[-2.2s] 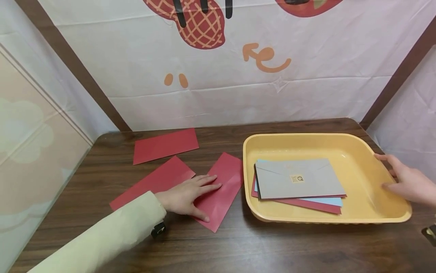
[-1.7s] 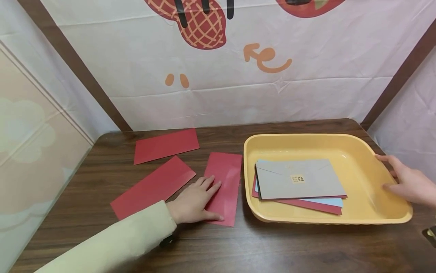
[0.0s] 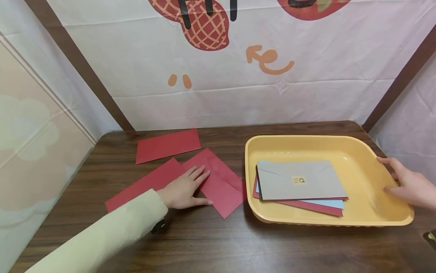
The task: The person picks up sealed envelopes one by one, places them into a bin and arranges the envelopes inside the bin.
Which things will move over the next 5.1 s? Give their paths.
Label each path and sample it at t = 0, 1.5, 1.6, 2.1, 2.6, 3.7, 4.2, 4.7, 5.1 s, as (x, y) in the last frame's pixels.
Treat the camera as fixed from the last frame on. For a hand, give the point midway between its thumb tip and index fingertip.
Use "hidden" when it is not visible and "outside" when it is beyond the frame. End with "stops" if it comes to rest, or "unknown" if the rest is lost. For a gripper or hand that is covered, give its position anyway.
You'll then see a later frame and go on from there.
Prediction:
red envelope: (215, 181) (213, 164) (213, 164) (213, 163) (213, 164) (212, 150) (203, 142) (205, 138) (213, 139)
left hand: (202, 186) (193, 176) (190, 168) (185, 165) (184, 163) (172, 149) (164, 142) (163, 139) (170, 139)

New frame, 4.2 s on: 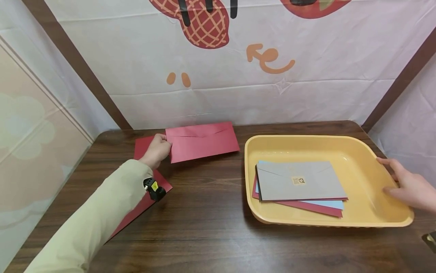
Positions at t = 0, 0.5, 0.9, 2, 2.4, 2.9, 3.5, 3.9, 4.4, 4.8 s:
red envelope: (202, 142) (204, 138) (212, 139) (283, 166) (298, 170) (297, 173) (299, 177) (302, 181) stops
left hand: (162, 141) (161, 139) (168, 139) (234, 160) (251, 162) (254, 162) (250, 160) (251, 161) (222, 174) (173, 176)

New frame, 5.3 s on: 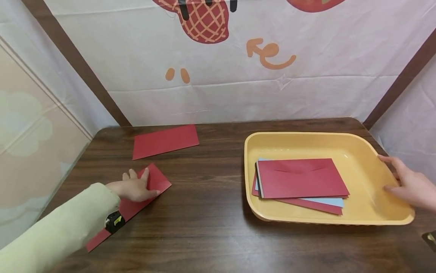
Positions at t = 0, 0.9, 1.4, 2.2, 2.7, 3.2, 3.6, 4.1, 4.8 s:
red envelope: (126, 206) (160, 180) (191, 171) (191, 174) (195, 171) (203, 178) (196, 179) (197, 178) (201, 177)
left hand: (144, 180) (185, 182) (194, 192) (190, 164) (193, 169) (199, 179) (192, 184) (177, 179) (179, 172)

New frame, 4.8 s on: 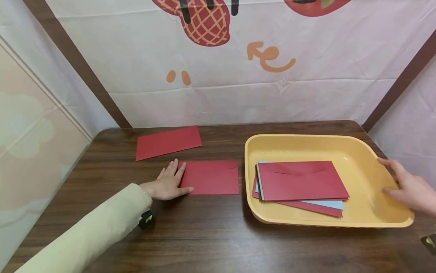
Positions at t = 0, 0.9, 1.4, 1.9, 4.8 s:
red envelope: (202, 177) (203, 178) (201, 177) (192, 157) (302, 179)
left hand: (180, 174) (167, 175) (160, 180) (152, 151) (255, 170)

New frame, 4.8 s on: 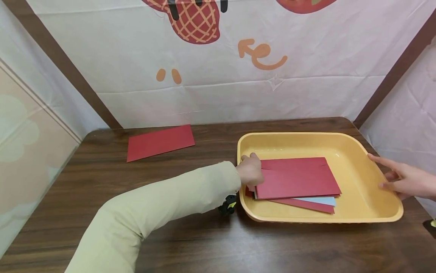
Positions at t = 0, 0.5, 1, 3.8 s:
red envelope: (161, 142) (161, 142) (161, 142) (189, 168)
left hand: (247, 170) (247, 166) (216, 150) (202, 171)

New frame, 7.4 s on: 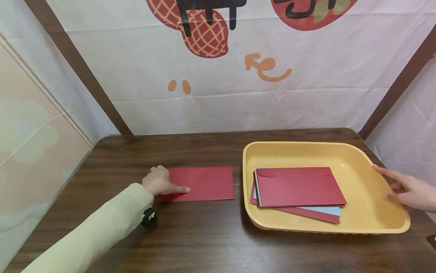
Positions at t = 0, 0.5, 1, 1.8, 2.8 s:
red envelope: (196, 184) (197, 183) (196, 177) (209, 163) (277, 176)
left hand: (168, 184) (163, 179) (156, 173) (166, 163) (231, 169)

